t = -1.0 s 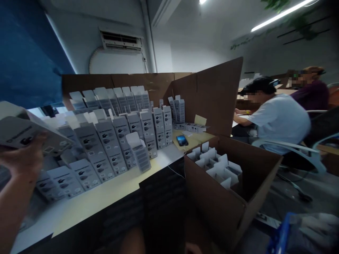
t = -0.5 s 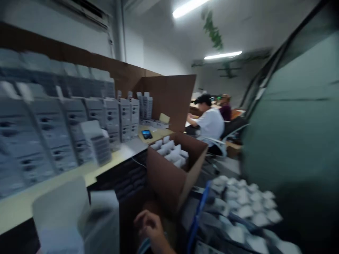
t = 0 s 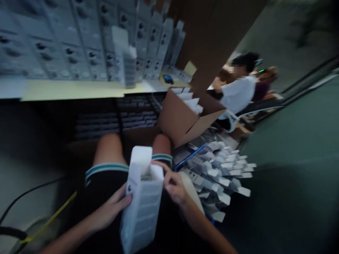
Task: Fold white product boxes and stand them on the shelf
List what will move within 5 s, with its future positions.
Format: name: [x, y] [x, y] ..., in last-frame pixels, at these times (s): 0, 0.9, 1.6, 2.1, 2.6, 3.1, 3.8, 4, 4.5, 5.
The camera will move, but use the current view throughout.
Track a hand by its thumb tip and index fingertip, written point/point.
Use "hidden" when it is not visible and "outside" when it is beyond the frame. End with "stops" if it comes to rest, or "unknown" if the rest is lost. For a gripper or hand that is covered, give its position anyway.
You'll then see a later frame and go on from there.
white product box: [142, 205] [141, 209] [135, 200] [124, 193] [122, 192] [122, 190] [119, 193] [119, 194] [116, 199] [122, 192]
left hand: [130, 195]/[138, 181] outside/[146, 198] [133, 236]/[135, 207] [129, 222]/[127, 194] [129, 220]/[126, 192] [129, 220]/[126, 192] [128, 220]/[122, 192] [127, 220]/[122, 193] [127, 223]/[120, 195] [123, 229]/[120, 183]
right hand: [166, 189]/[166, 190] [159, 186]/[161, 187] [163, 186]/[165, 190] [144, 210]/[147, 219] [135, 218]/[141, 217] [141, 214]/[140, 215] [133, 225]/[131, 228] [134, 224]/[131, 230] outside/[123, 242] [127, 225]/[126, 214]

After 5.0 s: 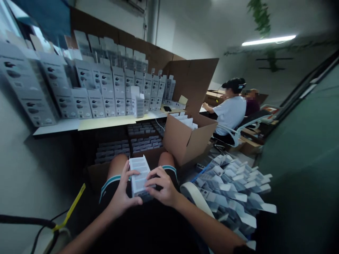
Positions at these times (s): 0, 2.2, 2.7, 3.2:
white product box: [140, 176] [164, 136] [208, 114] [186, 123]
white product box: [138, 104] hidden [167, 127] [169, 132]
right hand: [145, 192]/[144, 189] [166, 144]/[164, 138] [185, 132]/[187, 131] [177, 134]/[179, 130]

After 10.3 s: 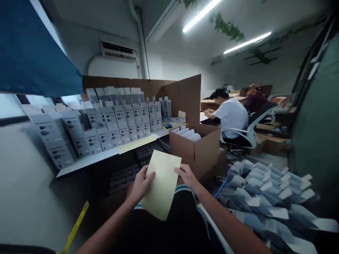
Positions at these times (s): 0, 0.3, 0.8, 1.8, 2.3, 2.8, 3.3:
pale yellow sticker sheet: [161, 184] [150, 197] [133, 217] [138, 222] [137, 223] [137, 215] [138, 213]
left hand: [156, 172]/[155, 169] [141, 190]/[134, 177] [135, 210]/[131, 204] [135, 214]/[139, 215] [133, 214]/[136, 221] [134, 214]/[135, 212] [132, 211]/[133, 213]
right hand: [174, 168]/[172, 172] [159, 184]/[163, 192] [137, 212]/[145, 221] [142, 214]/[139, 222] [140, 218]/[139, 226] [142, 215]/[147, 225] [143, 214]/[148, 223]

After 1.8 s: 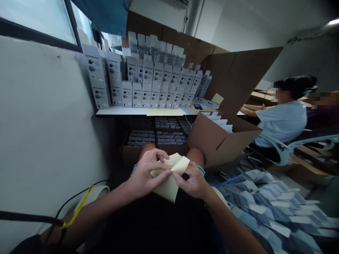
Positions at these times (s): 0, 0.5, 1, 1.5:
pale yellow sticker sheet: [171, 178] [170, 178] [171, 172] [171, 171]
right hand: [174, 174]/[170, 178] [173, 176]/[169, 181] [175, 174]/[177, 183] [175, 174]/[177, 182]

